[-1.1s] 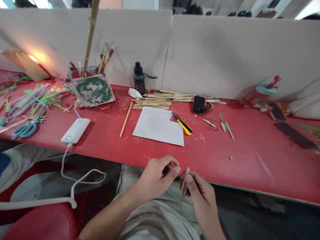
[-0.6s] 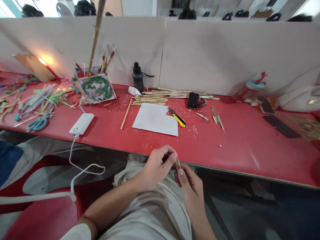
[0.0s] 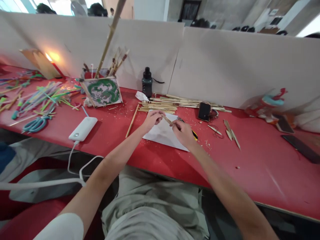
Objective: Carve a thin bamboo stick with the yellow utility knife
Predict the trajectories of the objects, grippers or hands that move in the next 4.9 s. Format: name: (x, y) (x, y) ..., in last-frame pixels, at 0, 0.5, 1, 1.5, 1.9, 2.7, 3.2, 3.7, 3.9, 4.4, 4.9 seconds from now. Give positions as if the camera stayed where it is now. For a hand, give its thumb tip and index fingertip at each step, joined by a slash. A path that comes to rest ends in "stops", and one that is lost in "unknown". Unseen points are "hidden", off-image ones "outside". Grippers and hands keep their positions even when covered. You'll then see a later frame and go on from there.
flat pointed bamboo strip: (167, 121) (171, 126) (171, 131) (174, 132) (173, 133) (174, 134) (173, 129) (170, 128) (171, 132) (170, 128) (172, 131)
left hand: (162, 117)/(165, 118) (164, 126)/(164, 128) (165, 128)/(165, 131) (165, 129)/(166, 126) (170, 135)/(168, 126) stops
right hand: (174, 128)/(170, 129) (176, 129)/(173, 131) (176, 133)/(173, 132) (175, 133)/(175, 132) (174, 134)/(173, 131) (175, 135)/(174, 133) (173, 131)/(172, 131) (172, 129)/(171, 129) (172, 135)/(171, 132) (171, 128)/(171, 128) (172, 132)/(171, 131)

